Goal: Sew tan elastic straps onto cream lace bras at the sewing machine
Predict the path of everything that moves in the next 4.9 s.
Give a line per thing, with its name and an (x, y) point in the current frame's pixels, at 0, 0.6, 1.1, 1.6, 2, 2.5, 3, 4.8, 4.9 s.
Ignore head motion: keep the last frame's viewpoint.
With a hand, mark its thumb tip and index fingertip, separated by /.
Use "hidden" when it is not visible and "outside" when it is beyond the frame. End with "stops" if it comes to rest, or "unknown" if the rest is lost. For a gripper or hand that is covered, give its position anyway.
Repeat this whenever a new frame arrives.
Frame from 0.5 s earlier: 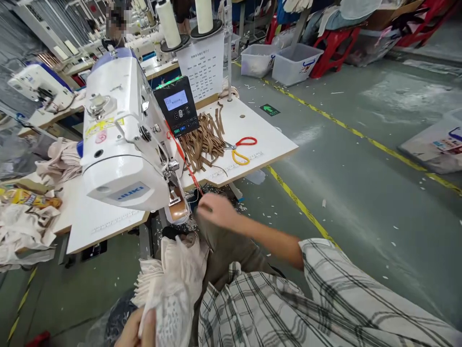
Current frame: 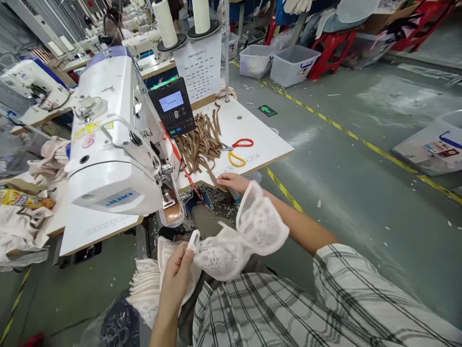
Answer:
cream lace bra: (238, 236) (207, 242) (205, 244) (204, 236) (205, 238) (204, 238) (203, 235) (175, 234) (176, 233)
tan elastic strap: (212, 176) (208, 219) (196, 220) (204, 226) (208, 230) (188, 211) hidden hidden hidden
left hand: (190, 249)/(192, 263) (200, 246)/(204, 244) (201, 244)/(205, 257) (199, 248)/(205, 257) (205, 242)/(214, 250) (202, 240)/(208, 246) (201, 244)/(206, 240) (169, 220)/(175, 215) (169, 220)/(175, 215)
right hand: (214, 181)/(217, 186) (202, 234)/(202, 231) (190, 215)/(190, 218) (207, 207)/(208, 218) (206, 231)/(201, 235) (185, 209)/(182, 212) (243, 217)/(248, 218) (171, 196)/(177, 196) (171, 196)/(177, 196)

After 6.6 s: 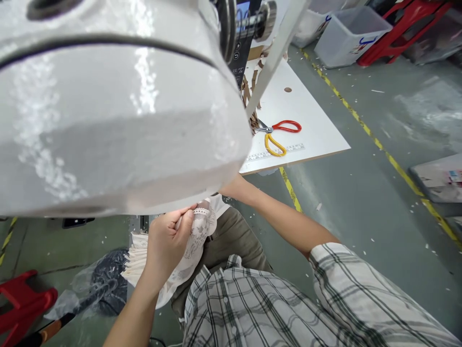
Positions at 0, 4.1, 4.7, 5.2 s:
cream lace bra: (199, 227) (214, 209) (205, 216) (201, 221)
left hand: (190, 212)/(195, 207) (209, 219)/(206, 198) (186, 218)/(177, 200) (180, 208)/(179, 210)
right hand: (196, 176)/(197, 178) (200, 171)/(197, 173) (198, 172)/(193, 169) (196, 171)/(190, 169)

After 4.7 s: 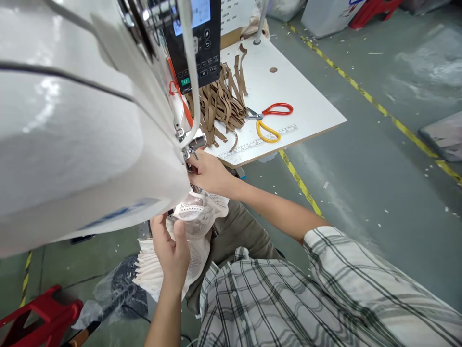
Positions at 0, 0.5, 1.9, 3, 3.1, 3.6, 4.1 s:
cream lace bra: (199, 217) (196, 222) (203, 242) (223, 253) (223, 253) (220, 254) (225, 218)
tan elastic strap: hidden hidden (246, 290) (216, 236) (214, 235) (208, 230) hidden
left hand: (180, 221)/(169, 205) (172, 213)/(173, 214) (185, 238)/(186, 256) (215, 259)/(217, 234) (215, 258)/(215, 232) (214, 254)/(214, 228) (193, 216)/(187, 208)
right hand: (186, 173)/(181, 171) (184, 173)/(177, 171) (235, 316)/(240, 328) (222, 205)/(221, 194) (220, 210)/(218, 197) (221, 216)/(222, 212) (244, 210)/(245, 214)

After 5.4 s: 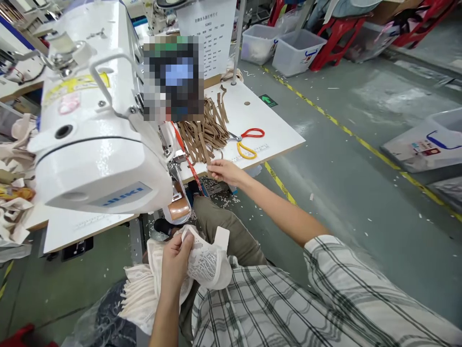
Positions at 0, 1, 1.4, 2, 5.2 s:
cream lace bra: (206, 262) (207, 277) (206, 274) (208, 274) (191, 237)
left hand: (192, 234)/(192, 246) (202, 247)/(200, 261) (196, 245)/(192, 259) (196, 242)/(196, 254) (176, 216)/(181, 209)
right hand: (206, 166)/(209, 167) (206, 232)/(203, 228) (207, 182)/(206, 180) (196, 150)/(197, 154) unknown

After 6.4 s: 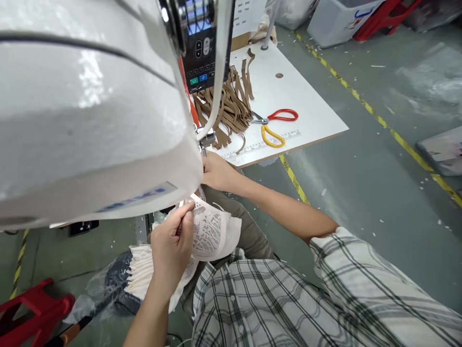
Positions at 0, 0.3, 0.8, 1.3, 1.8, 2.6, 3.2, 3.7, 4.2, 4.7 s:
cream lace bra: (211, 231) (208, 229) (203, 227) (208, 218) (211, 214) (215, 212) (216, 211) (211, 213) (204, 215) (198, 219)
left hand: (187, 215)/(193, 205) (184, 216)/(189, 207) (178, 215)/(178, 203) (193, 221)/(187, 206) (206, 216)/(198, 198) (206, 214)/(198, 194) (207, 213)/(197, 195) (198, 217)/(184, 201) (177, 207)/(177, 200) (171, 207)/(171, 202)
right hand: (188, 176)/(190, 173) (188, 176)/(189, 174) (187, 175)/(186, 174) (193, 177)/(195, 181) (191, 171)/(194, 173) (191, 170)/(192, 171) (193, 170)/(189, 171) (194, 170)/(191, 169) (198, 188)/(203, 182) (196, 202)/(205, 189)

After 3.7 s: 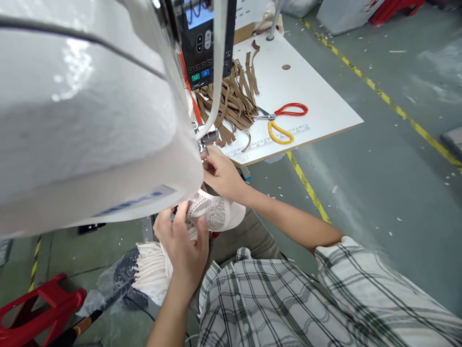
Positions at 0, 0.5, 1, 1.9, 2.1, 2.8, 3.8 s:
cream lace bra: (215, 212) (207, 215) (201, 218) (242, 225) (245, 228) (234, 221) (260, 241)
tan elastic strap: (208, 185) hidden hidden (216, 198) (217, 207) (220, 248) hidden
left hand: (202, 216)/(187, 200) (180, 206)/(180, 199) (174, 207)/(174, 201) (215, 224)/(221, 215) (217, 219)/(230, 214) (200, 255)/(209, 281) (224, 223)/(223, 222)
right hand: (196, 169)/(193, 168) (201, 187)/(206, 180) (199, 202)/(208, 188) (232, 223)/(231, 225) (239, 228)/(240, 229) (250, 219)/(248, 226) (279, 225)/(277, 231)

